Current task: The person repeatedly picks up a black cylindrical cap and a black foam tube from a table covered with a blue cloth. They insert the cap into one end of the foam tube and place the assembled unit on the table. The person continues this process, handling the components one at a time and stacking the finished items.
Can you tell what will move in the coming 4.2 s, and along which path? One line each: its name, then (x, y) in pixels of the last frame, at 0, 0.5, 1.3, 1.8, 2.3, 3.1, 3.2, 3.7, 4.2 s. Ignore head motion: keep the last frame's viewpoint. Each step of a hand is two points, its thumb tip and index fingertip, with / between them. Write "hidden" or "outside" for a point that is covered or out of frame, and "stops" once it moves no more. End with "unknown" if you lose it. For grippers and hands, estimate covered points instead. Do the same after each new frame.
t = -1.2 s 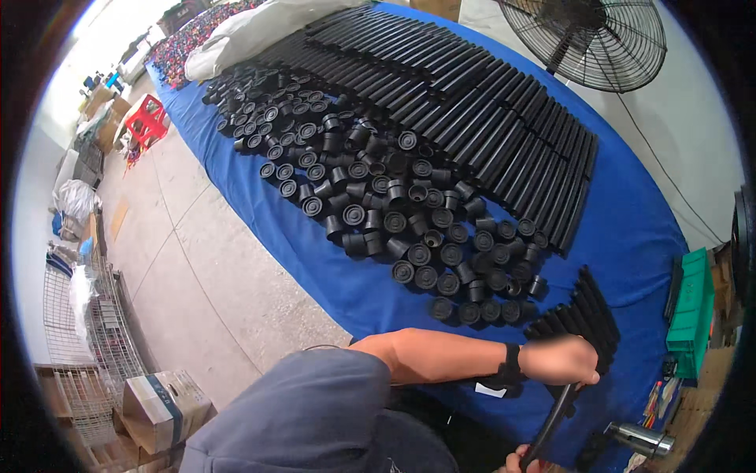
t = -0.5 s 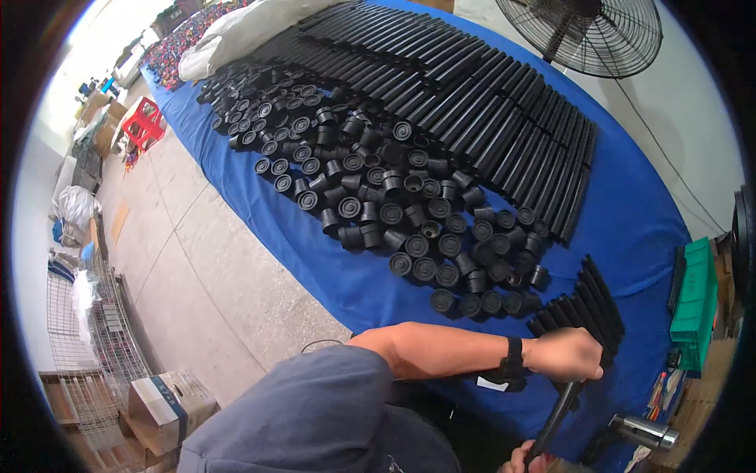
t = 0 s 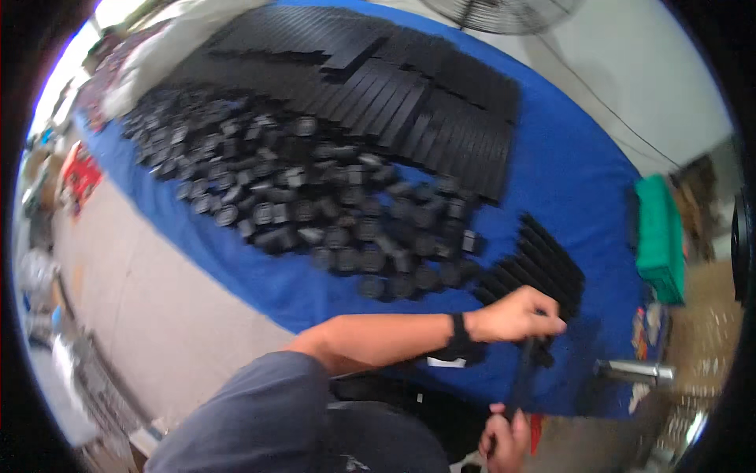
black tube: (523, 372) (522, 367) (636, 297) (633, 281) (635, 275) (634, 288) stops
black smartphone: (590, 389) (590, 389) (590, 389) (590, 389) (590, 389) (590, 389) (591, 388) (592, 396) (613, 400)
left hand: (565, 329)/(553, 339) (553, 323)/(542, 330) (525, 412)/(511, 410) (522, 410)/(516, 407) (517, 412)/(514, 406) (521, 404)/(513, 401) stops
right hand: (504, 421)/(517, 412) (491, 410)/(506, 400) (619, 329)/(624, 336) (626, 307)/(625, 310) (629, 301)/(635, 303) (578, 412)/(599, 407) (574, 412)/(598, 406) (576, 413)/(597, 408) (599, 410)/(609, 416)

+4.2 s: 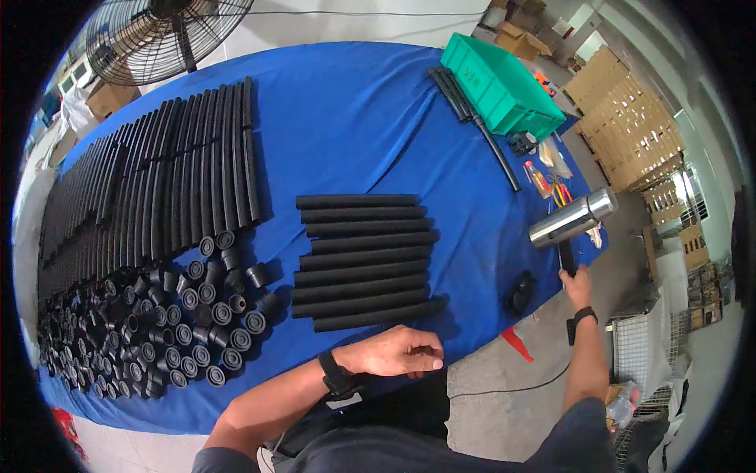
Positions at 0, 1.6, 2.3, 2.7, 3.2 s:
black foam tube: (378, 316) (372, 321) (370, 340) (367, 344) (449, 309)
black cylindrical cap: (259, 276) (259, 276) (259, 276) (293, 294) (357, 325)
left hand: (441, 363)/(439, 360) (336, 352)/(333, 345) (251, 299)/(240, 285) (261, 275)/(255, 261) (351, 298)/(380, 295)
right hand: (561, 273)/(577, 267) (505, 271)/(530, 256) (394, 352)/(403, 330) (390, 352)/(399, 333) (448, 340)/(458, 330)

